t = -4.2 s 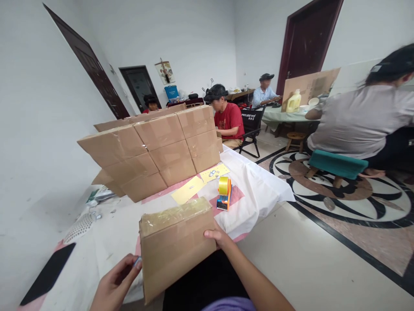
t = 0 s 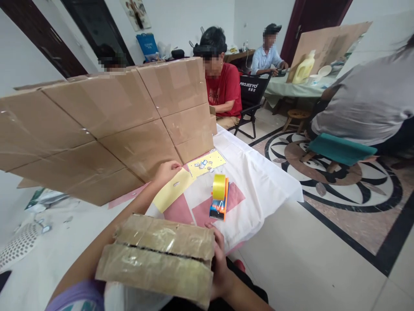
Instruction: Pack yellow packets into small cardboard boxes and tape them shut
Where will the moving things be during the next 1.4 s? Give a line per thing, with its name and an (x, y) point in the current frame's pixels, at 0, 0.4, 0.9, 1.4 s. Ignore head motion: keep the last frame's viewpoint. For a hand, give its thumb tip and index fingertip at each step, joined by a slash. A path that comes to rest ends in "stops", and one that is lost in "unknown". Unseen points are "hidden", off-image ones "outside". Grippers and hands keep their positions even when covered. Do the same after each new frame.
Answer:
small taped cardboard box: (158, 259) (150, 243) (113, 246) (115, 242)
left hand: (185, 168)/(181, 169) (92, 255)/(124, 230) (61, 291)/(81, 267) (28, 252)/(32, 225)
right hand: (185, 304)/(213, 242) (178, 271)/(194, 228) (149, 249)/(149, 218) (146, 252)/(147, 223)

